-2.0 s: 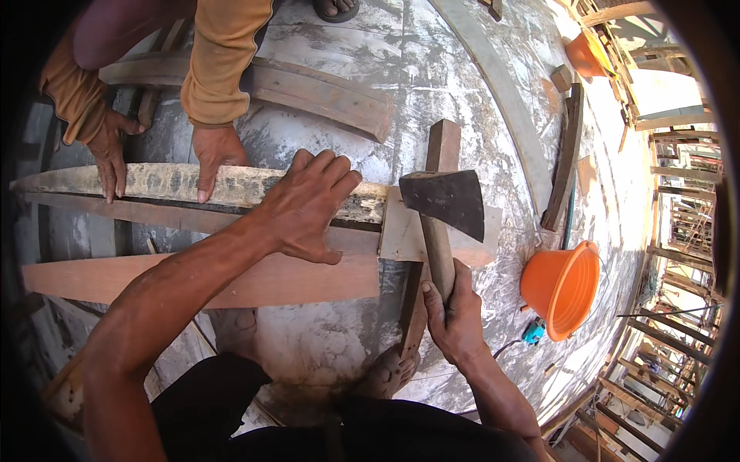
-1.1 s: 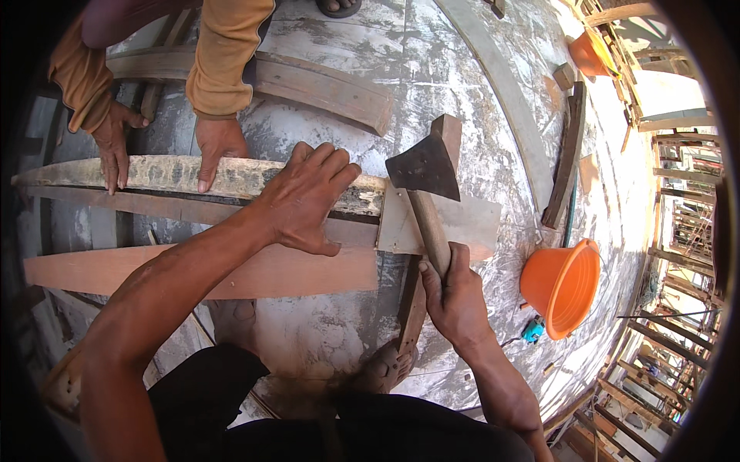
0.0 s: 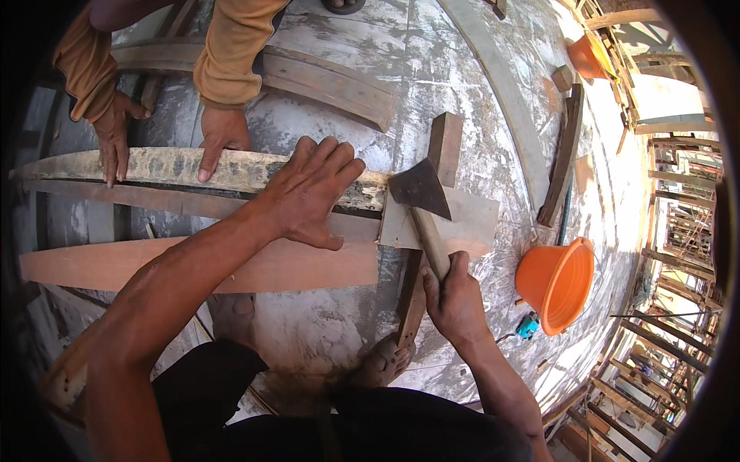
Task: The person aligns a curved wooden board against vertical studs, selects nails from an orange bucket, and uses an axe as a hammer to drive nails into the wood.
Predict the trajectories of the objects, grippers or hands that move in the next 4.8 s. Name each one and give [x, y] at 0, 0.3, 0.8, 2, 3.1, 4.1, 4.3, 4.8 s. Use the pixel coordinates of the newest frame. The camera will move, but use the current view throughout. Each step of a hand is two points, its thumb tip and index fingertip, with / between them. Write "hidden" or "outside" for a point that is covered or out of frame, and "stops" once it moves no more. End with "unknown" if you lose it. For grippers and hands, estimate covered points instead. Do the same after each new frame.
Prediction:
axe with wooden handle: [424, 225] [427, 213] [430, 225] [446, 305] [444, 317] stops
tapered plywood board: [231, 271] [231, 271] [231, 271] [157, 276] [183, 276] [190, 174] [205, 181] [231, 193]
right hand: [426, 275]/[449, 266] [430, 264]/[454, 258] [431, 281]/[456, 274] [433, 332]/[451, 325] [379, 260]/[374, 248] [347, 234]/[364, 149] [353, 236]/[360, 145] [370, 240]/[382, 148]

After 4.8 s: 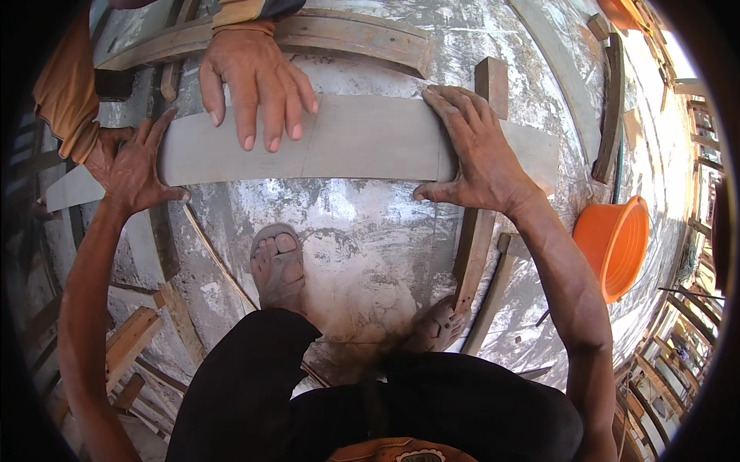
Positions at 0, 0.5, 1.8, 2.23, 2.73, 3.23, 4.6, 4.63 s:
axe with wooden handle: [498, 283] [498, 283] [498, 283] [498, 283] [498, 283] [514, 280] [488, 145] [489, 143]
tapered plywood board: [266, 150] [289, 137] [228, 146] stops
small metal nail: hidden hidden hidden [442, 272] [411, 116] [416, 106] [426, 117] [423, 115]
left hand: [178, 197]/[167, 118] [171, 185]/[167, 113] [257, 255]/[279, 235] [445, 263]/[447, 230] [409, 121]/[409, 113] [416, 113]/[412, 102] [421, 131]/[416, 119] [420, 130]/[415, 117]
right hand: [424, 192]/[429, 91] [418, 177]/[439, 90] [425, 295]/[440, 243] [435, 281]/[431, 272] [493, 270]/[525, 252] [492, 321]/[499, 310] [489, 225]/[514, 161] [488, 225]/[512, 162]

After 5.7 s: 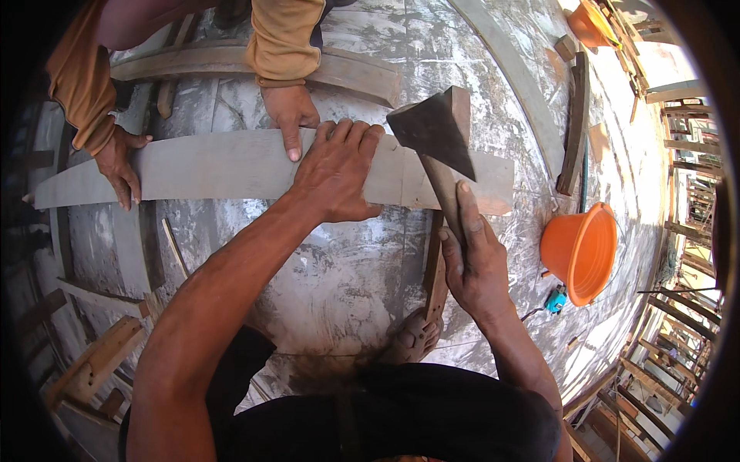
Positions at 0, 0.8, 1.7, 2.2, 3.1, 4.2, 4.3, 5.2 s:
axe with wooden handle: [438, 173] [441, 153] [431, 167] [478, 290] [477, 302] stops
left hand: [371, 201]/[374, 129] [372, 203]/[373, 129] [371, 205]/[370, 132] [359, 197]/[367, 127] [327, 196]/[322, 123] [314, 190]/[313, 122] [312, 189]/[320, 120] [328, 193]/[328, 113]
right hand: [448, 235]/[467, 183] [452, 227]/[470, 172] [438, 234]/[448, 180] [458, 320]/[475, 304] [543, 264]/[540, 263] [537, 261]/[547, 237] [533, 266]/[541, 243] [538, 275]/[538, 264]

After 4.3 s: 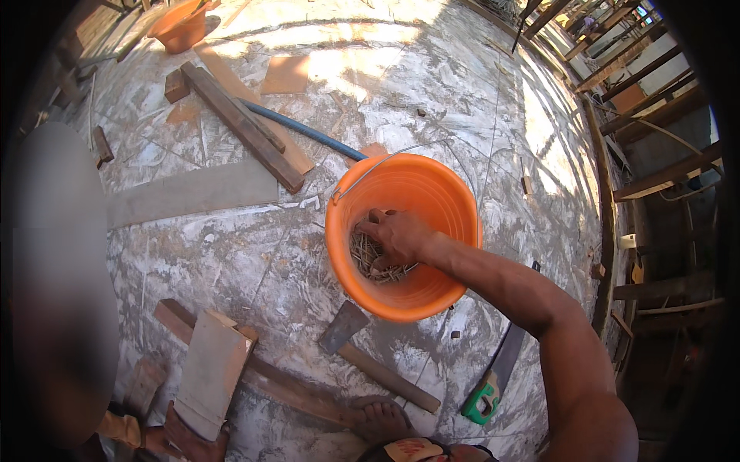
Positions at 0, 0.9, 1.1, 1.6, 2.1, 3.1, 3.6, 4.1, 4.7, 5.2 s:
right hand: [381, 256]/[360, 229] [405, 236]/[394, 226] [410, 259]/[396, 259] [411, 226]/[414, 218] [408, 218]/[410, 221] [398, 255]/[370, 235] [408, 211]/[400, 201] [397, 244]/[397, 244] [398, 246]/[400, 244] [394, 247]/[392, 244]

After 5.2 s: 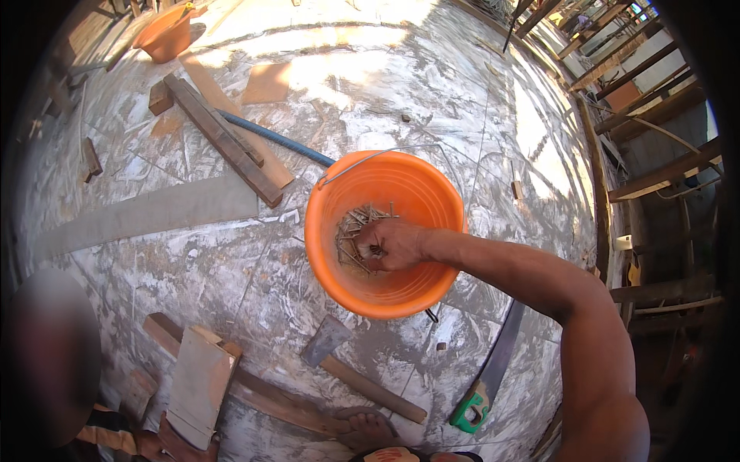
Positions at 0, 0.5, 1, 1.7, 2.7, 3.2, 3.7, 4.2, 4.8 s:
left hand: [213, 438]/[165, 417] [206, 438]/[173, 417] [177, 431]/[174, 414] [213, 435]/[169, 416] [222, 434]/[166, 409] [262, 437]/[198, 422] [302, 344]/[329, 317] [271, 385]/[289, 397] [355, 296]/[353, 302]
right hand: [374, 259]/[373, 256] [372, 271]/[371, 270] [361, 257]/[351, 257] [364, 263]/[363, 254] [381, 247]/[385, 245] [382, 215]/[388, 204] unknown

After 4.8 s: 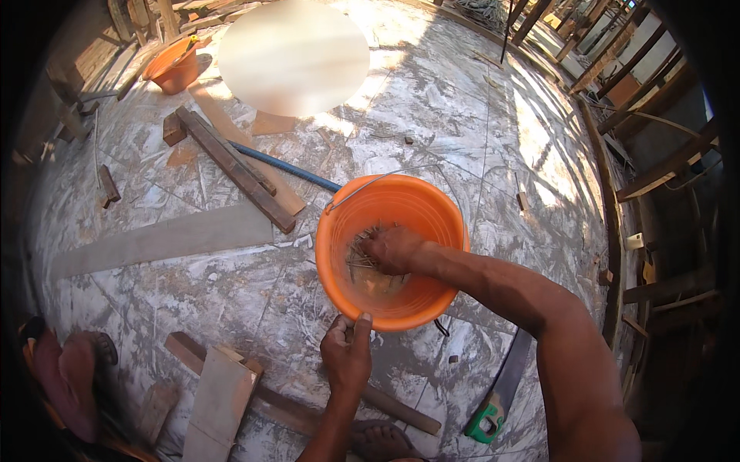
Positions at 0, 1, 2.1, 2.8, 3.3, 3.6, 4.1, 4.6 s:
orange bucket of nails: [391, 252] [400, 248] [394, 298] [398, 301] stops
left hand: [368, 313]/[367, 318] [321, 329]/[349, 337] [304, 339]/[324, 362] [348, 346]/[363, 340] [340, 349]/[365, 343] [341, 347]/[365, 345] [342, 347]/[368, 344] [332, 345]/[359, 354]
right hand: [379, 262]/[372, 251] [363, 270]/[360, 269] [408, 355]/[406, 327] [421, 334]/[396, 311] [416, 342]/[387, 330] [406, 323]/[400, 317] [393, 284]/[389, 282] [387, 310]/[382, 309]

